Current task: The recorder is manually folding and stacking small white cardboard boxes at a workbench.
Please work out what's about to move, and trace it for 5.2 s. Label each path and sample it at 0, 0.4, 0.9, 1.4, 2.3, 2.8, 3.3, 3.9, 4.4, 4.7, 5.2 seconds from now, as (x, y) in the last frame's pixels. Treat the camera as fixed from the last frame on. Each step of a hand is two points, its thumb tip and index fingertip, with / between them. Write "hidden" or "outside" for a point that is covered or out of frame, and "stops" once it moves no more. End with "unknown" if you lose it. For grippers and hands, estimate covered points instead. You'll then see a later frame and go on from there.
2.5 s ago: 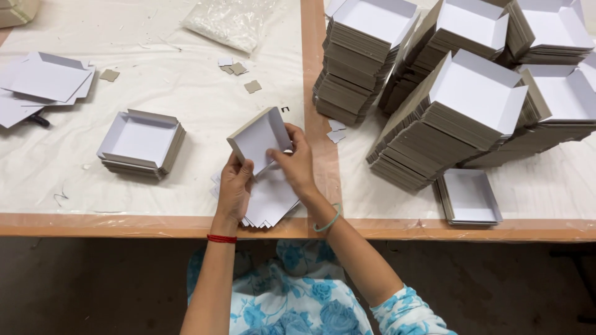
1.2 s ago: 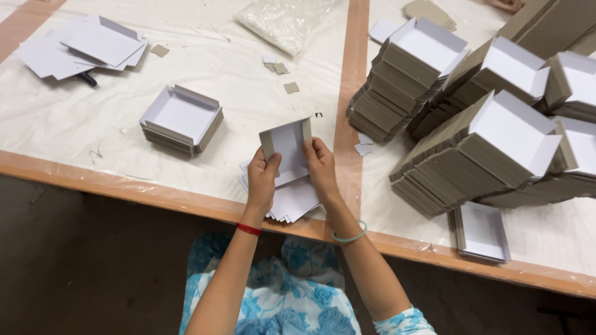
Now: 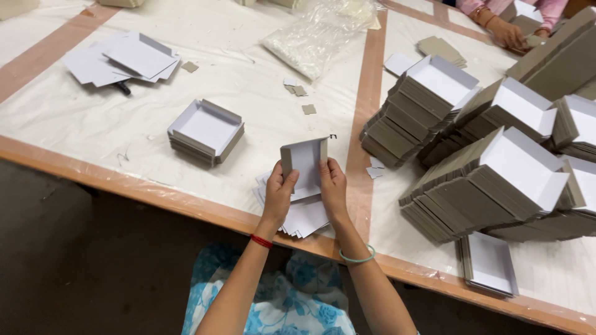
white and grey cardboard box: (304, 168) (304, 169) (317, 165) (483, 217) (494, 268) (449, 233) (329, 176) (212, 133) stops
small white cardboard box: (305, 215) (305, 215) (305, 215) (305, 215) (305, 215) (305, 215) (305, 215) (305, 215) (305, 215) (305, 215) (300, 193)
left hand: (297, 170)/(299, 162) (297, 171)/(299, 161) (296, 171)/(291, 151) (229, 210)/(180, 139) (182, 239)/(129, 164) (224, 233)/(199, 157) (315, 207)/(296, 163) (246, 163)/(201, 151) (301, 216)/(259, 191) (300, 215)/(262, 188) (302, 220)/(263, 193)
right hand: (323, 160)/(315, 162) (322, 161)/(314, 162) (333, 159)/(326, 158) (460, 213)/(447, 189) (476, 243)/(450, 239) (428, 214)/(412, 217) (344, 170)/(341, 170) (326, 171)/(335, 163) (310, 187)/(323, 178) (309, 185)/(323, 175) (320, 182)/(331, 171)

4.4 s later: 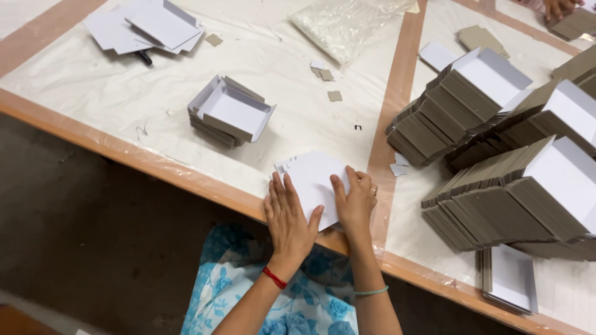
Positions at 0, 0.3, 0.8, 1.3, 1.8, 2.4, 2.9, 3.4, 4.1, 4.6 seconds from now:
small white cardboard box: (316, 186) (316, 186) (323, 184) (319, 183) (316, 184) (316, 184) (320, 188) (320, 185) (331, 184) (311, 198)
left hand: (322, 206)/(283, 176) (321, 205)/(285, 174) (323, 211)/(286, 179) (323, 211)/(285, 181) (322, 211)/(291, 179) (320, 210)/(291, 179) (322, 210)/(291, 178) (322, 206)/(293, 176) (304, 191)/(296, 157) (293, 198)/(289, 184)
right hand: (334, 177)/(348, 169) (333, 176)/(348, 166) (346, 174)/(358, 164) (339, 176)/(354, 164) (326, 182)/(339, 169) (329, 182)/(339, 175) (341, 177)/(355, 168) (339, 174)/(352, 165) (356, 180)/(354, 169) (316, 215)/(343, 188)

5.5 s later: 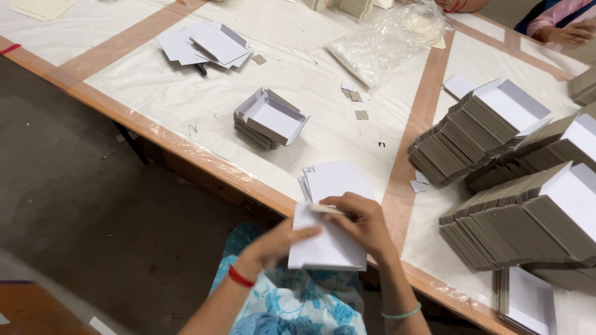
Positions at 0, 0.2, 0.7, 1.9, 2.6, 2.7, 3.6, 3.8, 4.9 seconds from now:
small white cardboard box: (326, 238) (299, 227) (275, 287) (363, 154) stops
small white cardboard box: (339, 181) (339, 181) (339, 181) (339, 181) (339, 181) (339, 181) (325, 231) (342, 204) (333, 223)
left hand: (321, 230)/(325, 219) (286, 224)/(288, 206) (256, 282)/(255, 274) (325, 239)/(311, 209) (348, 239)/(317, 204) (349, 239)/(318, 204) (285, 243)/(290, 230) (305, 224)/(305, 207) (315, 244)/(311, 230)
right hand: (332, 212)/(330, 195) (311, 221)/(333, 186) (303, 283)/(303, 272) (364, 219)/(373, 209) (348, 208)/(370, 202) (348, 207)/(365, 204) (343, 259)/(342, 242) (351, 230)/(368, 212) (345, 242)/(355, 223)

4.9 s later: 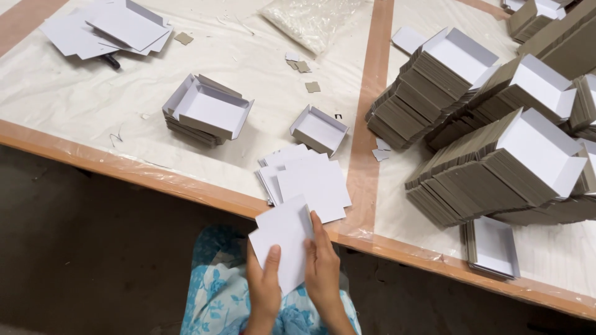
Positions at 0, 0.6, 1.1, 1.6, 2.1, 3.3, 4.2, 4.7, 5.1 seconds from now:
small white cardboard box: (282, 244) (283, 244) (292, 278) (256, 271) (290, 268) (347, 107) stops
small white cardboard box: (315, 187) (315, 187) (315, 187) (315, 187) (315, 187) (311, 220) (268, 254) (282, 271) (269, 258)
left hand: (277, 247)/(271, 230) (265, 247)/(268, 234) (282, 263)/(286, 244) (233, 259)/(236, 251) (253, 270)/(267, 249) (269, 231)/(264, 211) (252, 250)/(241, 233) (243, 288)/(256, 247) (231, 260)/(238, 239)
right hand: (308, 238)/(316, 214) (312, 246)/(322, 227) (302, 251)/(314, 213) (273, 278)/(290, 247) (316, 256)/(324, 245) (333, 212)/(332, 197) (272, 255)/(300, 226) (301, 249)/(302, 229) (292, 248)/(302, 217)

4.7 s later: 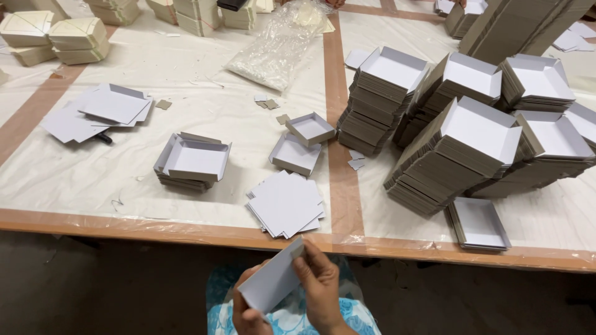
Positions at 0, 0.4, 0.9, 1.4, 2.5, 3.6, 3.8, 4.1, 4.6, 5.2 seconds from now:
small white cardboard box: (272, 277) (252, 264) (292, 269) (234, 283) (209, 316) (267, 145) stops
small white cardboard box: (287, 203) (287, 203) (287, 203) (287, 203) (287, 203) (287, 203) (287, 203) (288, 201) (272, 227) (258, 265)
left hand: (247, 307)/(256, 268) (229, 281)/(234, 263) (267, 272)/(270, 248) (219, 287)/(213, 275) (215, 290)/(231, 289) (244, 263)/(246, 236) (272, 242)/(264, 225) (289, 242)/(271, 226) (256, 247)/(246, 236) (244, 269)/(228, 249)
right hand: (296, 260)/(294, 242) (282, 257)/(285, 228) (296, 239)/(286, 221) (248, 287)/(263, 254) (248, 318)/(266, 276) (322, 193)/(313, 184) (308, 201)/(320, 181) (306, 204)/(320, 188) (309, 213)/(310, 199) (278, 278)/(291, 243)

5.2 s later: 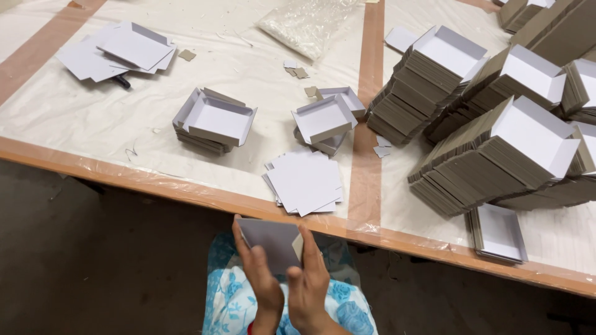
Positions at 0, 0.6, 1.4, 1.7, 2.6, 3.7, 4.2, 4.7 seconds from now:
small white cardboard box: (271, 244) (284, 238) (295, 220) (295, 221) (286, 240) (315, 109) stops
small white cardboard box: (304, 181) (304, 181) (304, 181) (304, 181) (304, 181) (302, 187) (255, 237) (265, 244)
left hand: (254, 245)/(239, 221) (244, 245)/(265, 229) (280, 236)/(274, 214) (280, 236)/(264, 211) (260, 240)/(264, 218) (273, 208)/(260, 192) (245, 238)/(245, 226) (229, 249)/(249, 230)
right hand: (290, 261)/(307, 227) (317, 220)/(314, 209) (297, 216)/(315, 192) (300, 230)/(327, 194) (303, 232)/(313, 203) (322, 181)/(333, 170) (282, 242)/(287, 215) (292, 226)/(295, 209)

